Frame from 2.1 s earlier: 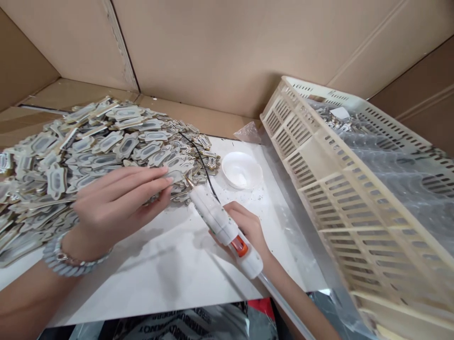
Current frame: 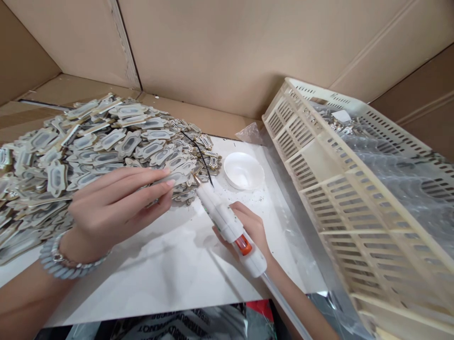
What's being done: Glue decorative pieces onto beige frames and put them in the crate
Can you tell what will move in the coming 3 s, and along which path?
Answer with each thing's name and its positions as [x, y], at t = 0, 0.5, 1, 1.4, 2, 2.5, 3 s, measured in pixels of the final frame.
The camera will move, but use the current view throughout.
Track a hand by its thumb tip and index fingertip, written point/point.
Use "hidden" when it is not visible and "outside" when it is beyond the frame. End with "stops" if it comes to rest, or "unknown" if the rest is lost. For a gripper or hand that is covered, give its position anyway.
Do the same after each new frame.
white hot glue gun: [230, 228] [243, 210] [252, 214] [255, 215] [222, 240] [222, 234] [221, 234]
beige frame with translucent insert: [169, 180] [207, 220] [207, 231] [201, 234] [164, 179] stops
left hand: [170, 190]/[173, 190] [200, 227]/[199, 215] [206, 216]/[220, 221] [197, 222]/[215, 212] [177, 189]/[171, 170] stops
right hand: [218, 227]/[224, 235] [214, 226]/[220, 222] [210, 232]/[210, 223] [219, 230]/[213, 214] [213, 244]/[215, 243] [213, 238]/[216, 239] [213, 239]/[216, 240]

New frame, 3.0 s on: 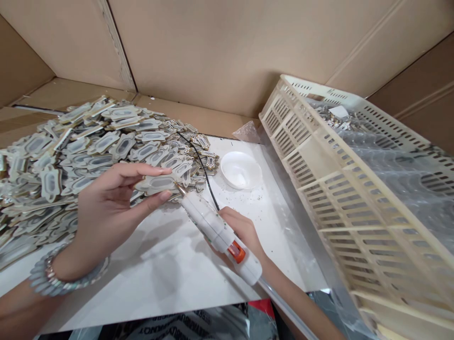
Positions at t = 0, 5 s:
white hot glue gun: [219, 235] [278, 230]
right hand: [210, 240]/[213, 241] [282, 109]/[282, 107]

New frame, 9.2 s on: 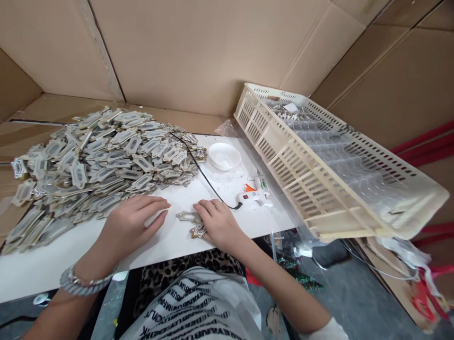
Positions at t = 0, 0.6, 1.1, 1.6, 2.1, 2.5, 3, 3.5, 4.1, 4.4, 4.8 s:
beige ornate frame: [198, 231] [198, 232] [200, 228] [150, 185] [200, 239] [200, 239] [200, 238] [201, 230] stops
left hand: [165, 212]/[170, 210] [195, 221]/[201, 219] [197, 217]/[201, 217] [178, 177]/[177, 178] unknown
right hand: [191, 230]/[193, 209] [201, 226]/[199, 206] [206, 224]/[201, 211] [206, 224]/[202, 213] [219, 223]/[215, 214] [218, 220]/[216, 211] [229, 216]/[220, 210] [227, 220]/[221, 215] [225, 227]/[222, 221] [223, 228]/[221, 224] [219, 226]/[217, 221]

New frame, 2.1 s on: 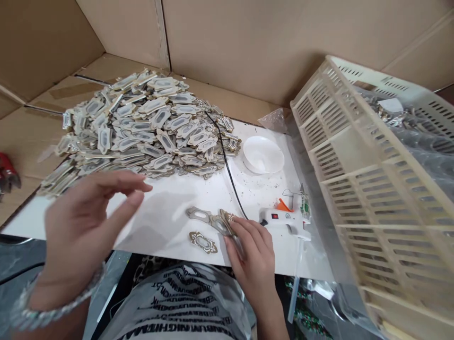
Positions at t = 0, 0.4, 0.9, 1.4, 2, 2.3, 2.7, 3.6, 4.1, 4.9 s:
beige ornate frame: [198, 214] [198, 214] [198, 214] [196, 211] [200, 208] [199, 210] [193, 209] [194, 206] [192, 208] [183, 212]
beige ornate frame: [203, 243] [203, 243] [204, 243] [206, 236] [203, 238] [203, 238] [203, 238] [200, 217] [197, 220] [197, 220]
beige ornate frame: [218, 225] [218, 225] [218, 225] [217, 224] [218, 216] [216, 216] [216, 216] [212, 217] [209, 222] [209, 222]
beige ornate frame: [227, 222] [224, 222] [227, 227] [228, 226] [231, 229] [230, 231] [233, 227] [236, 232] [237, 235] [220, 224]
right hand: [230, 236]/[228, 224] [230, 232]/[230, 219] [246, 232]/[236, 220] [241, 234]/[235, 226] [236, 241]/[234, 233] [233, 243]/[233, 238] [230, 241]/[228, 233] [201, 250]/[202, 228] [239, 250]/[231, 241] [241, 240]/[238, 228]

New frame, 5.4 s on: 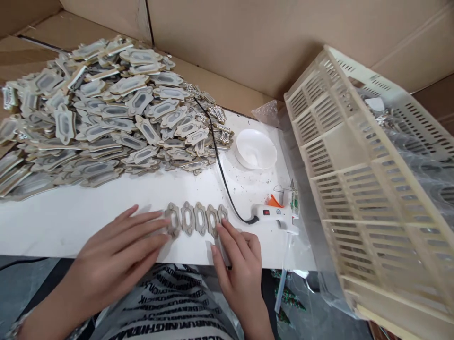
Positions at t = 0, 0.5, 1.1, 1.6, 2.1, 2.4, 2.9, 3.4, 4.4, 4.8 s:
beige ornate frame: [172, 220] [156, 219] stops
beige ornate frame: [223, 217] [206, 213] stops
translucent oval insert: hidden [105, 228] [125, 213] [138, 203] [127, 208] [136, 206] [142, 209] [156, 219] [169, 240] [167, 242]
left hand: [150, 244]/[167, 238] [120, 229]/[122, 204] [147, 210]/[144, 190] [144, 204]/[143, 203] [136, 208]/[131, 204] [136, 208]/[133, 208] [136, 210]/[139, 209] [157, 221]/[155, 219] [172, 236]/[173, 229] [178, 242]/[172, 236]
right hand: [218, 245]/[216, 225] [215, 239]/[214, 222] [206, 238]/[204, 222] [208, 236]/[205, 222] [209, 236]/[205, 221] [208, 236]/[205, 222] [209, 236]/[205, 221] [160, 247]/[175, 207] [154, 242]/[149, 211] [158, 248]/[149, 229]

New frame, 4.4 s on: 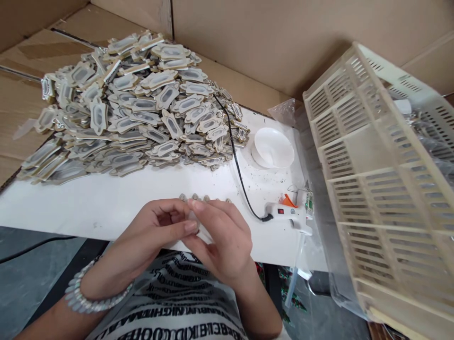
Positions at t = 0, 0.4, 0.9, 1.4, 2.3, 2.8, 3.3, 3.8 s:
translucent oval insert: [199, 227] [198, 229] [197, 231] [198, 237] [214, 239] [213, 243] [208, 239] [192, 222]
translucent oval insert: hidden hidden hidden hidden hidden hidden [196, 229] [185, 217]
left hand: [201, 223]/[198, 218] [204, 230]/[197, 225] [203, 222]/[208, 225] unknown
right hand: [184, 228]/[188, 198] [187, 234]/[182, 216] [181, 245]/[191, 219] [188, 251]/[188, 229] [199, 236]/[203, 220] [197, 238]/[201, 221] [193, 238]/[199, 220] [195, 233]/[186, 227]

